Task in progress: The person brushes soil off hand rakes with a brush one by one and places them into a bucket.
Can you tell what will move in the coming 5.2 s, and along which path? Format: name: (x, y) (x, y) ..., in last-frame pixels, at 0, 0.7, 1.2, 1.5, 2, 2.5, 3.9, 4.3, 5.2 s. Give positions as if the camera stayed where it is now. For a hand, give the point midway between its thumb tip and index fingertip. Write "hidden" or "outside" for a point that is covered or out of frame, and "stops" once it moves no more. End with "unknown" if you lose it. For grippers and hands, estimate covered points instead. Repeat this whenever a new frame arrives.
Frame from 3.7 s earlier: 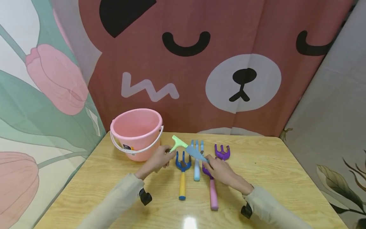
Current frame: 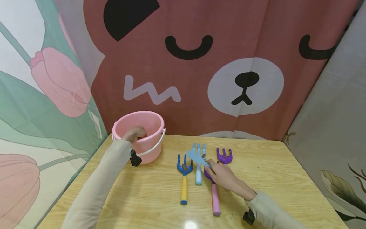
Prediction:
green rake with wooden handle: hidden (144, 135) (147, 129) stops
light blue brush: (202, 162) (204, 163) (203, 161) (201, 162) (202, 162) (207, 159) (213, 159) stops
left hand: (141, 136) (148, 130) (146, 122) (148, 123) (152, 124) (157, 125) (175, 147) (176, 154) (178, 165)
right hand: (207, 167) (209, 169) (208, 167) (207, 167) (209, 168) (212, 167) (219, 169) (216, 165) (216, 171)

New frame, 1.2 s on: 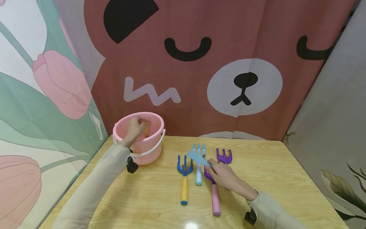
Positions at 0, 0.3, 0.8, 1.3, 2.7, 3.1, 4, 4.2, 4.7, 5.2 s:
light blue brush: (202, 162) (200, 162) (202, 162) (207, 159) (213, 159) (213, 158) (212, 161) stops
left hand: (146, 123) (148, 124) (152, 125) (157, 126) (175, 148) (176, 154) (177, 165) (180, 170) (184, 182) (184, 185)
right hand: (208, 167) (206, 167) (208, 168) (212, 167) (218, 169) (216, 165) (216, 171) stops

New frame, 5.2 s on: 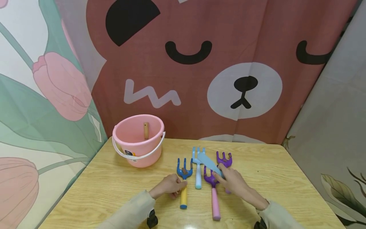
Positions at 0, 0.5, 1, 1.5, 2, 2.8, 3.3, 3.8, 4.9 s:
light blue brush: (213, 165) (213, 166) (212, 166) (213, 168) (211, 169) (209, 168) (210, 169) (206, 166) (200, 164)
blue rake with yellow handle: (184, 183) (184, 182) (183, 182) (180, 180) (178, 178) (175, 177) (176, 175) stops
left hand: (184, 188) (184, 189) (184, 188) (183, 185) (181, 183) (180, 182) (180, 181) (180, 178) (183, 176)
right hand: (218, 176) (217, 176) (217, 177) (218, 178) (216, 178) (215, 177) (215, 177) (210, 173) (204, 169)

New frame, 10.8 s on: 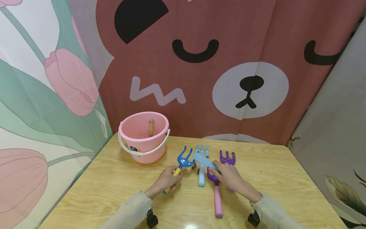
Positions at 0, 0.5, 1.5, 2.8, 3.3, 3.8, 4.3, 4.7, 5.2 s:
light blue brush: (208, 163) (207, 161) (207, 162) (207, 161) (207, 162) (205, 163) (199, 161) (207, 157) (205, 161)
right hand: (212, 168) (212, 168) (212, 168) (212, 168) (212, 169) (210, 169) (203, 166) (209, 161) (208, 168)

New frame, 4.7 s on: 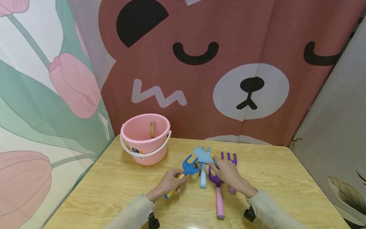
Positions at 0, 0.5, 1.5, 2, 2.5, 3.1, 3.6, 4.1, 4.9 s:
light blue brush: (208, 158) (206, 162) (212, 164) (212, 165) stops
blue rake with yellow handle: (182, 176) (181, 176) (178, 171) (177, 168) (176, 163) (175, 159) (174, 152) (166, 141) (153, 133)
left hand: (189, 179) (188, 178) (185, 174) (185, 171) (183, 166) (182, 160) (180, 155) (173, 142) (159, 134)
right hand: (210, 162) (210, 169) (217, 171) stops

